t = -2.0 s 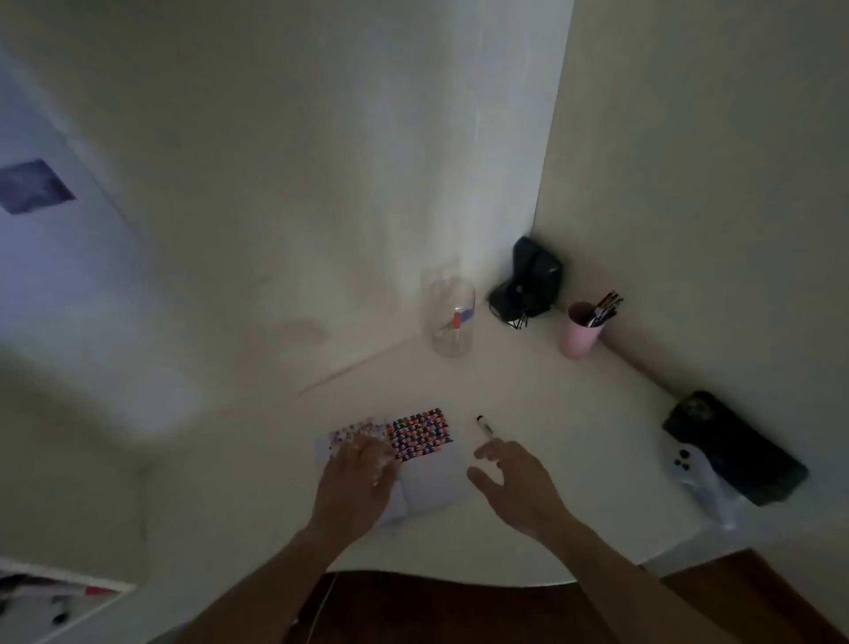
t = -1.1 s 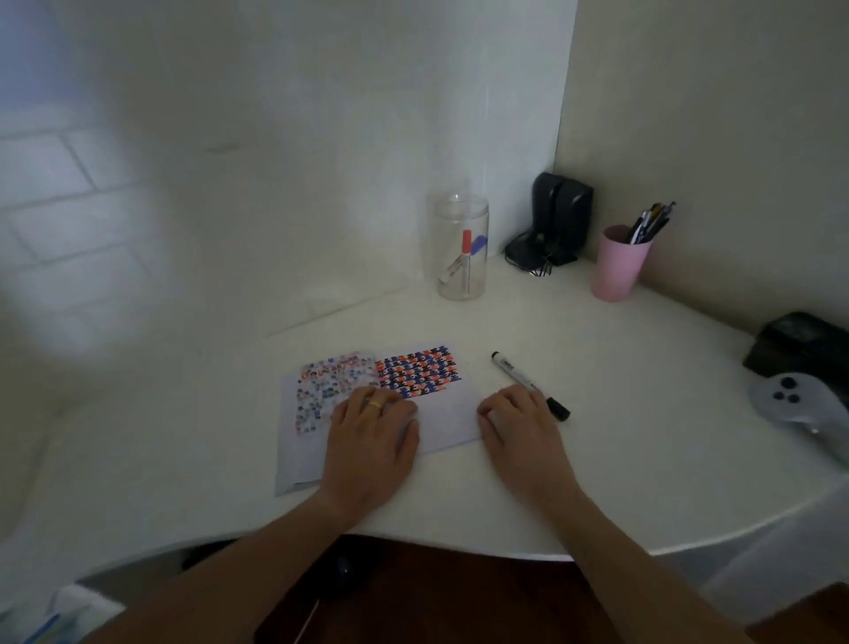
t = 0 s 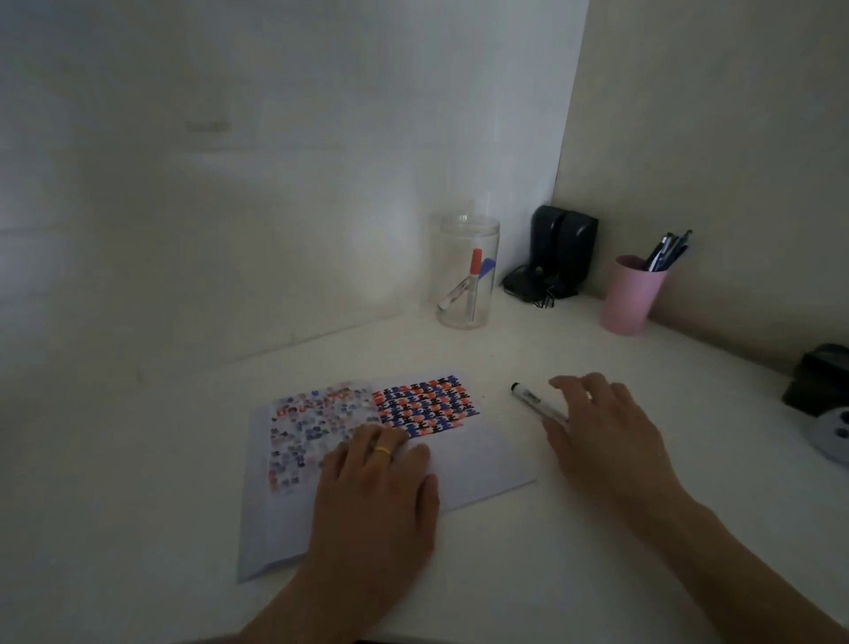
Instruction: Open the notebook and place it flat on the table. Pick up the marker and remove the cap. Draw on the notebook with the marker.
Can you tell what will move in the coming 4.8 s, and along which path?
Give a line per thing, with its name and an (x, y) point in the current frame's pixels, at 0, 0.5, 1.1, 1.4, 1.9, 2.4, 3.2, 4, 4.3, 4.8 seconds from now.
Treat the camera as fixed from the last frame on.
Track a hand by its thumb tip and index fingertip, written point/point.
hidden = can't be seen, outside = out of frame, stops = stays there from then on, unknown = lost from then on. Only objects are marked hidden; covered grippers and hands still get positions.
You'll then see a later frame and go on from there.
white whiteboard marker with black tip: (547, 409) (468, 348) (496, 364) (501, 363) (560, 329) (530, 367) (524, 387) (529, 385) (525, 388) (532, 383)
black marker cap: (539, 419) (488, 396) (438, 389) (434, 383) (390, 350) (409, 392) (411, 401) stops
left hand: (426, 481)/(419, 465) (417, 376)/(421, 373) (445, 405)/(433, 371) (446, 383)/(433, 382) (387, 340)/(375, 377) (419, 398)/(424, 390) (425, 400)/(428, 395) stops
right hand: (551, 423)/(555, 388) (464, 354)/(456, 347) (467, 373)/(457, 373) (457, 368)/(451, 371) (532, 318)/(525, 329) (482, 384)/(482, 384) (474, 405)/(475, 406) (481, 405)/(481, 407) stops

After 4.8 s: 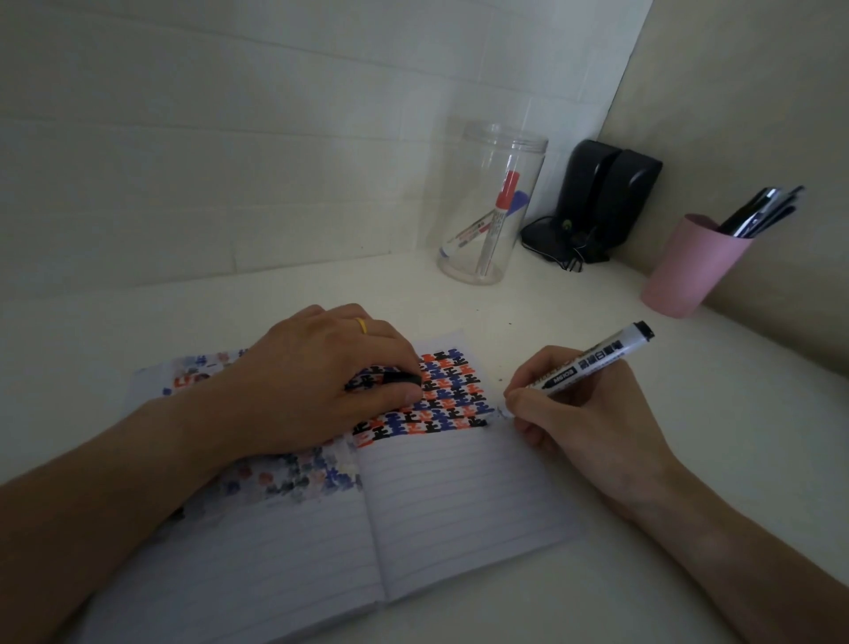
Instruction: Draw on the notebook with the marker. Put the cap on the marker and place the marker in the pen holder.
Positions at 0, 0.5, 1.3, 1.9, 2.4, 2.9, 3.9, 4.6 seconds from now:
white whiteboard marker with black tip: (576, 370) (578, 340) (535, 320) (504, 334) (504, 343) (491, 374) (572, 64) (489, 228)
black marker cap: (402, 378) (402, 378) (384, 325) (399, 334) (412, 345) (402, 333) (635, 10) (503, 175)
left hand: (426, 383)/(431, 373) (427, 382)/(428, 371) (397, 336)/(409, 310) (406, 343)/(423, 309) (423, 352)/(421, 332) (416, 334)/(425, 325) (370, 306)/(405, 295) (374, 311)/(404, 299)
right hand: (507, 400)/(510, 403) (525, 342)/(524, 355) (545, 315)/(518, 309) (515, 328)/(497, 319) (524, 340)/(497, 331) (495, 376)/(482, 369) (607, 52)/(652, 9) (517, 120)/(514, 128)

